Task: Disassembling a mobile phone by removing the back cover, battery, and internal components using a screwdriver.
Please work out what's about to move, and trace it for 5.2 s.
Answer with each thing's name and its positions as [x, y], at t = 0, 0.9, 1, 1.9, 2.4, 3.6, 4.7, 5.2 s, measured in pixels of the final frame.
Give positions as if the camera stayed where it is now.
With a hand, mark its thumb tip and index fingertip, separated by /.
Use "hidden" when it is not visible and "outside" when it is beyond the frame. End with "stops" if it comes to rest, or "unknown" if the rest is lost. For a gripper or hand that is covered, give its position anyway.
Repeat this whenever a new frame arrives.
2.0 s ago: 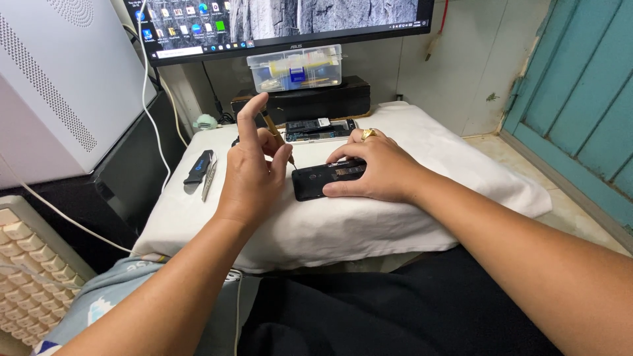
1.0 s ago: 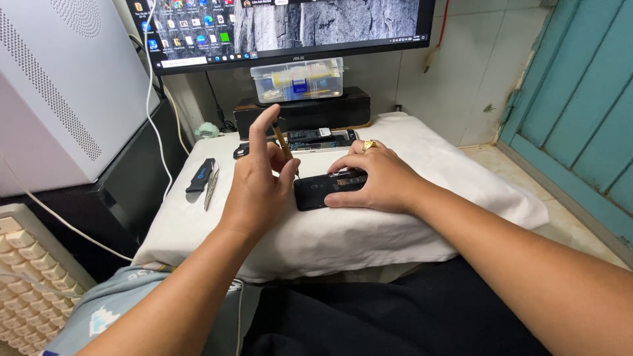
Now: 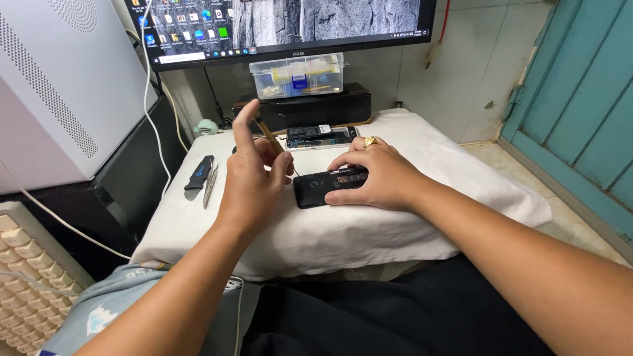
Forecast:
gold precision screwdriver: [276, 144] [289, 144] [295, 145] [289, 141] [284, 141] [297, 145] [319, 138] [315, 141]
left hand: [284, 155]/[253, 103] [288, 161]/[280, 102] [297, 163]/[292, 104] [295, 157]/[286, 102] [292, 155]/[277, 101] [300, 149]/[276, 111] [319, 151]/[321, 93] [316, 153]/[310, 96]

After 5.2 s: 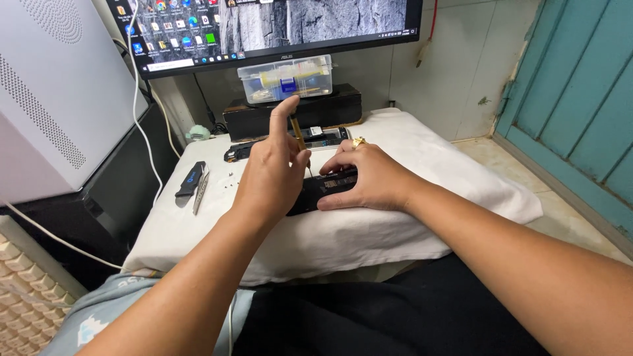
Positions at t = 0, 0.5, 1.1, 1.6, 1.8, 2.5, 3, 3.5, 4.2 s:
gold precision screwdriver: [302, 143] [197, 151] [174, 148] [202, 142] [213, 147] [249, 166] [251, 164] [283, 139] [298, 132]
left hand: [303, 156]/[294, 99] [210, 161]/[198, 143] [191, 154]/[174, 139] [214, 150]/[200, 128] [224, 153]/[210, 132] [254, 168]/[245, 151] [256, 166]/[245, 147] [291, 143]/[253, 108] [300, 141]/[281, 87]
right hand: [318, 210]/[323, 174] [318, 210]/[323, 175] [316, 174]/[330, 168] [351, 151]/[333, 160] [347, 146]/[331, 154] [353, 139]/[339, 141] [364, 126]/[345, 137] [360, 129]/[344, 141] [357, 132]/[344, 146]

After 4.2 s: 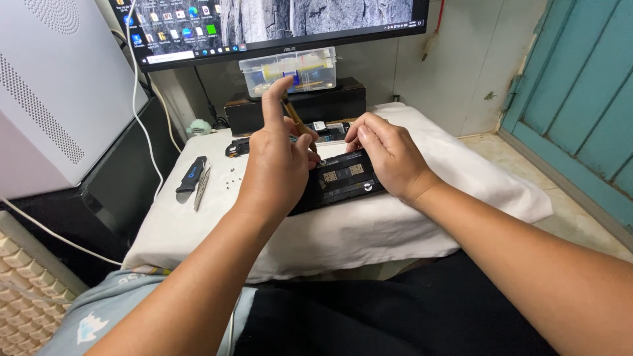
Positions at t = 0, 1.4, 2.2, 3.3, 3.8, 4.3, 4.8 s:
gold precision screwdriver: [302, 127] [314, 133] [317, 133] [314, 131] [272, 120] [207, 134] [213, 142]
left hand: [303, 136]/[284, 79] [312, 142]/[310, 92] [315, 145]/[316, 85] [316, 140]/[312, 86] [281, 129]/[243, 77] [219, 143]/[213, 131] [229, 158]/[218, 142]
right hand: [362, 127]/[348, 141] [359, 132]/[351, 153] [354, 131]/[349, 155] [354, 133]/[348, 156] [351, 135]/[347, 157] [340, 164]/[342, 164] [341, 164]/[341, 167]

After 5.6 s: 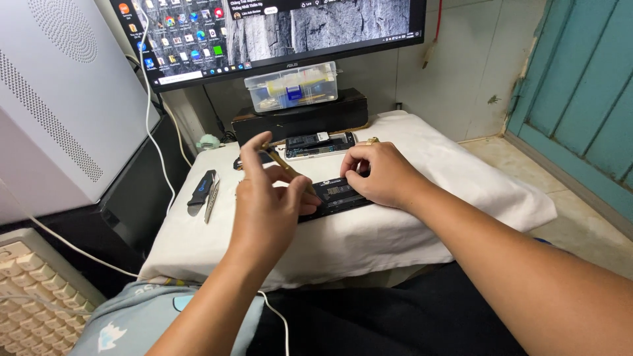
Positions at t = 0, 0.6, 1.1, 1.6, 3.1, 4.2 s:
gold precision screwdriver: [291, 172] [318, 165] [304, 169] [319, 169] [313, 165] [224, 154]
left hand: [303, 179]/[267, 139] [315, 187]/[322, 128] [310, 183]/[293, 130] [322, 190]/[323, 130] [318, 186]/[310, 123] [237, 162]/[226, 145]
right hand: [348, 175]/[345, 178] [352, 172]/[344, 180] [352, 172]/[344, 181] [351, 171]/[345, 181] [353, 172]/[345, 181] [337, 183]/[335, 179]

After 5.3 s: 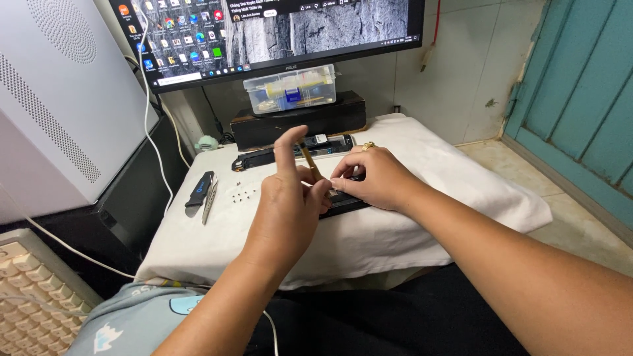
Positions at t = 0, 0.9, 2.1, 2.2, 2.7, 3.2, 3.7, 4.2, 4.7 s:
gold precision screwdriver: [315, 172] [327, 166] [243, 151] [230, 155] [227, 154] [243, 188] [228, 196] [262, 181] [321, 170]
black smartphone: [328, 200] [330, 198] [331, 199] [330, 200] [329, 199] [334, 198] [322, 202] [316, 204] [316, 204]
left hand: [323, 183]/[301, 133] [331, 182]/[328, 125] [251, 158]/[239, 136] [237, 159]/[229, 147] [234, 157]/[225, 149] [249, 185]/[244, 176] [233, 192]/[227, 183] [270, 181]/[257, 166] [326, 171]/[295, 135]
right hand: [332, 186]/[335, 180] [334, 186]/[336, 181] [333, 184]/[335, 179] [333, 184]/[334, 180] [333, 180]/[336, 179] [363, 158]/[343, 167] [364, 159]/[344, 168] [363, 162]/[340, 171] [373, 163]/[347, 164]

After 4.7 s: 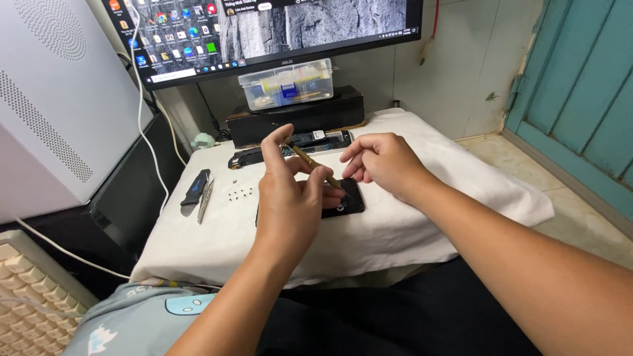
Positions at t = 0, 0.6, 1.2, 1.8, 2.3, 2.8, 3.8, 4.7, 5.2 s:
gold precision screwdriver: [316, 168] [326, 163] [357, 151] [351, 148] [351, 153] [218, 154] [253, 146] [354, 146] [350, 143]
left hand: [321, 168]/[290, 132] [332, 166]/[305, 129] [360, 170]/[366, 116] [351, 164]/[354, 108] [355, 171]/[353, 110] [240, 162]/[224, 138] [267, 155]/[244, 127] [353, 165]/[359, 110] [351, 154]/[348, 106]

